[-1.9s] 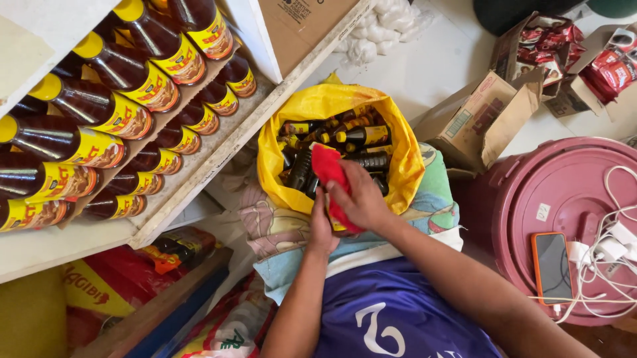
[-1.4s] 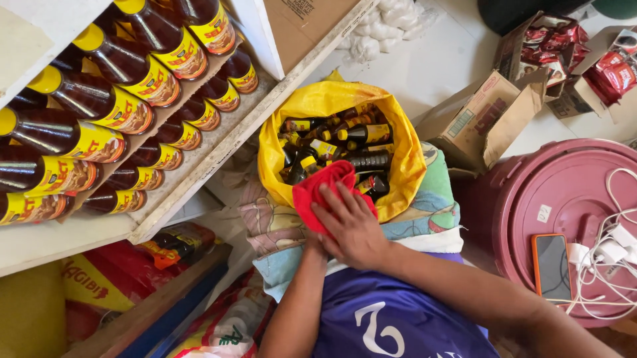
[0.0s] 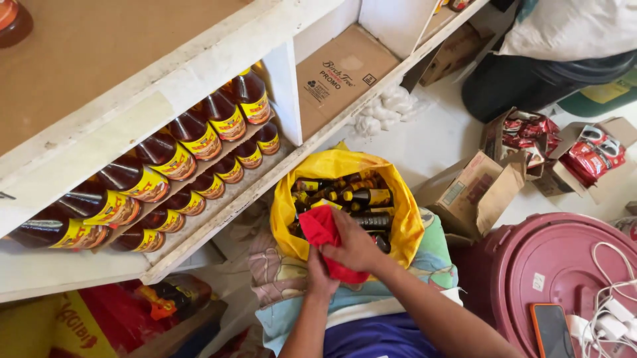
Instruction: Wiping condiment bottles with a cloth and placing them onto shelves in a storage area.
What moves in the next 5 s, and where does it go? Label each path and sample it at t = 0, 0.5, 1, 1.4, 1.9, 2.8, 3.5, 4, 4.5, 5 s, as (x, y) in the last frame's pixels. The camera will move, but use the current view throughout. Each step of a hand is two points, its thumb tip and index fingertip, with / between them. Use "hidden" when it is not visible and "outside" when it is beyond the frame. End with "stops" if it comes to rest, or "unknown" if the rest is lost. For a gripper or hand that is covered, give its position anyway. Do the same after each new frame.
red cloth: (326, 237) (327, 237) (324, 237) (353, 251) (362, 250) (397, 239) (378, 281) (406, 294) (384, 234) (315, 225)
yellow-capped sauce bottle: (336, 242) (337, 244) (338, 247) (325, 238) (326, 245) (360, 268) (367, 341) (360, 319) (291, 279) (148, 159)
left hand: (314, 237)/(333, 224) (306, 235)/(331, 221) (309, 234)/(333, 221) (306, 236)/(325, 220) (302, 243)/(328, 223) (339, 257)/(356, 243) (346, 325)/(393, 330) (400, 335)/(401, 315) (313, 306)/(299, 245) (192, 193)/(173, 117)
right hand: (324, 251)/(333, 208) (334, 246)/(338, 217) (319, 257)/(331, 221) (361, 233)/(348, 224) (382, 223)/(364, 232) (417, 205)/(390, 209) (386, 307)/(382, 282) (426, 301)/(390, 295) (399, 254)/(377, 242) (260, 213)/(217, 133)

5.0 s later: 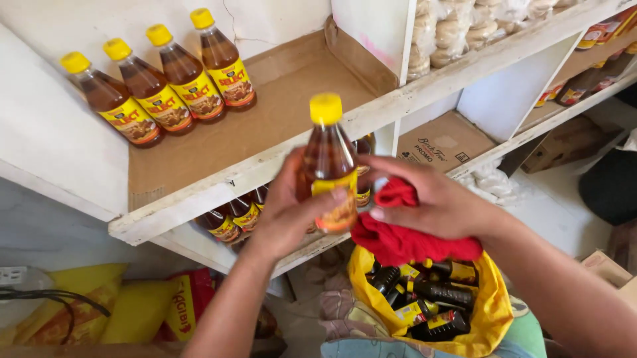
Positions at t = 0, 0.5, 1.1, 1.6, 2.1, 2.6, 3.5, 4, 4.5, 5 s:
red cloth: (410, 231) (337, 127) (325, 122) (309, 128) (309, 123) (306, 124) (473, 270) (432, 280) (433, 280) (430, 290)
yellow-capped sauce bottle: (330, 167) (270, 63) (265, 70) (255, 58) (254, 59) (255, 60) (277, 64) stops
left hand: (340, 193)/(332, 150) (287, 89)/(275, 59) (275, 92)/(250, 71) (273, 113)/(263, 94) (278, 118)/(254, 99) (272, 116)/(253, 101) (282, 143)/(281, 134) (425, 316)/(429, 324) (414, 313)/(418, 318) (412, 318)/(412, 321)
right hand: (375, 214)/(356, 162) (287, 115)/(299, 80) (280, 105)/(289, 71) (269, 95)/(274, 58) (269, 95)/(272, 61) (273, 94)/(286, 61) (456, 239)/(452, 235) (405, 265)/(412, 262) (407, 267)/(414, 264) (407, 280)/(416, 272)

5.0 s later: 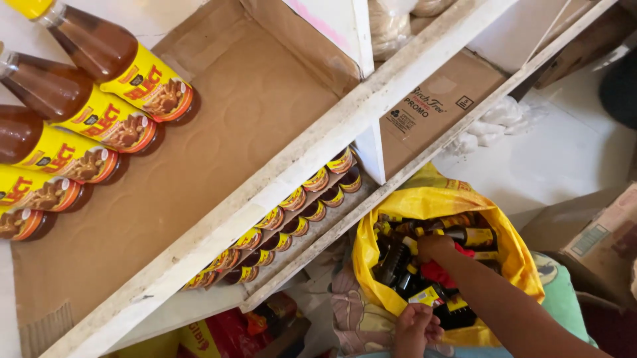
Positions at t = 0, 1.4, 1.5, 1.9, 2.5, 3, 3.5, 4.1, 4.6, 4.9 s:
red cloth: (443, 266) (438, 294) (407, 304) (401, 327) (422, 299) (414, 320) (413, 292) (417, 292) (435, 297) (437, 277)
yellow-capped sauce bottle: hidden (423, 297) (412, 291) (404, 306) (422, 304) (411, 306) (420, 300) (431, 305) (427, 332) (437, 320)
left hand: (427, 307)/(428, 309) (410, 287)/(426, 282) (407, 285)/(425, 275) (396, 295)/(404, 271) (401, 285)/(430, 275) (372, 286)/(416, 271) (385, 289)/(422, 274) (392, 290)/(426, 274) (410, 319)/(447, 327) (448, 323)/(455, 315)
right hand: (416, 261)/(424, 248) (457, 283)/(453, 253) (412, 308)/(410, 270) outside/(407, 302) (409, 281)/(416, 249) (404, 323)/(409, 284) (400, 284)/(410, 251) (399, 278)/(421, 236) (413, 289)/(408, 273) (421, 253)/(420, 257)

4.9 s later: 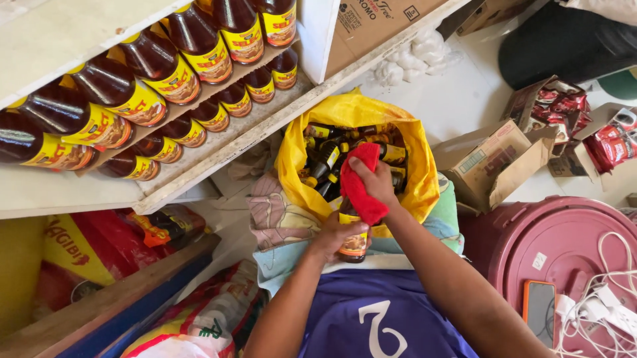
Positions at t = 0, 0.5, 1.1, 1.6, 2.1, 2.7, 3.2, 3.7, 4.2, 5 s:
red cloth: (362, 185) (332, 220) (343, 196) (335, 204) (327, 209) (353, 200) (327, 217) (337, 216) (343, 213) (434, 249)
yellow-capped sauce bottle: (353, 225) (325, 209) (333, 209) (331, 204) (333, 215) (345, 223) (329, 217) (328, 207) (335, 206) (400, 212)
left hand: (364, 226)/(370, 222) (295, 194)/(319, 178) (315, 191)/(348, 187) (314, 191)/(334, 180) (317, 197)/(339, 184) (321, 195)/(345, 182) (299, 192)/(330, 189) (312, 192)/(333, 183) (318, 193)/(343, 186) (396, 200)/(409, 197)
right hand: (353, 161)/(350, 167) (324, 233)/(339, 196) (333, 177)/(340, 158) (334, 195)/(345, 172) (322, 225)/(327, 193) (346, 167)/(340, 172) (320, 234)/(325, 200) (334, 210)/(341, 186) (339, 196)/(349, 173) (427, 245)/(452, 207)

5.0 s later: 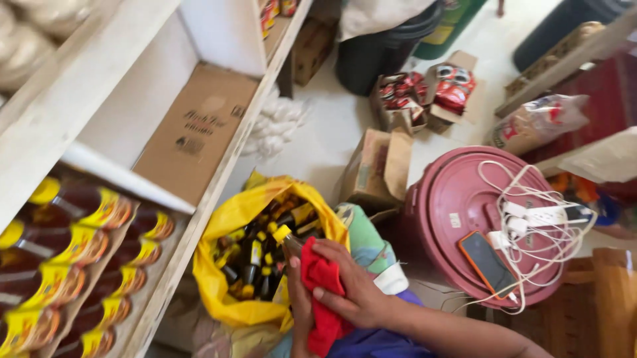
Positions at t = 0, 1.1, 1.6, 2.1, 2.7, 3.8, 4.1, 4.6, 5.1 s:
red cloth: (324, 293) (349, 283) (339, 314) (354, 281) (342, 294) (332, 310) (342, 297) (364, 321) (343, 303)
yellow-capped sauce bottle: (304, 266) (322, 282) (284, 284) (292, 293) (302, 293) (308, 327) (312, 325) (307, 300) (291, 294)
left hand: (290, 262)/(306, 246) (313, 288)/(308, 251) (258, 294)/(286, 261) (281, 290)/(304, 267) (322, 302)/(302, 267) (335, 336)/(310, 309) (323, 339)/(294, 316) (343, 303)/(287, 275) (323, 288)/(289, 271)
right hand: (319, 293)/(315, 249) (329, 263)/(317, 218) (327, 325)/(329, 273) (366, 274)/(338, 249) (324, 285)/(311, 242) (300, 311)/(303, 299) (308, 289)/(312, 295) (322, 268)/(314, 273) (311, 269)/(291, 265)

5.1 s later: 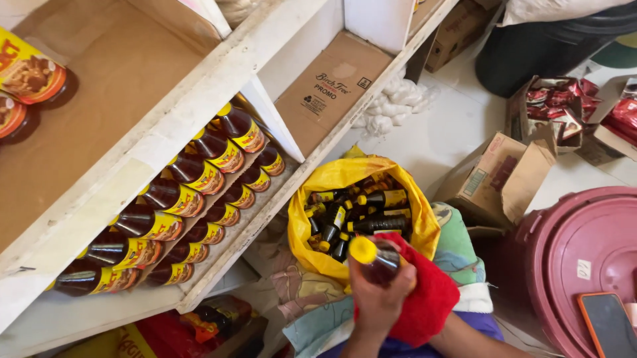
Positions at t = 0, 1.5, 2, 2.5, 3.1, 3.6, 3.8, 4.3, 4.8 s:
red cloth: (423, 293) (385, 295) (391, 285) (395, 267) (385, 274) (377, 281) (383, 293) (370, 271) (376, 300)
yellow-capped sauce bottle: (378, 265) (359, 275) (363, 272) (372, 270) (358, 261) (341, 254) (343, 255) (354, 265) (349, 256)
left hand: (412, 271)/(381, 244) (344, 272)/(368, 251) (342, 272)/(358, 255) (388, 279)/(369, 258) (347, 269)/(353, 255) (341, 261)/(337, 243) (324, 254)/(322, 240) (342, 263)/(358, 245) (327, 256)/(352, 245)
right hand: (399, 251)/(381, 240) (375, 279)/(372, 234) (381, 284)/(379, 234) (396, 254)/(381, 228) (375, 266)/(371, 223) (375, 284)/(372, 239) (376, 308)/(379, 252) (350, 261)/(348, 226) (371, 310)/(369, 255)

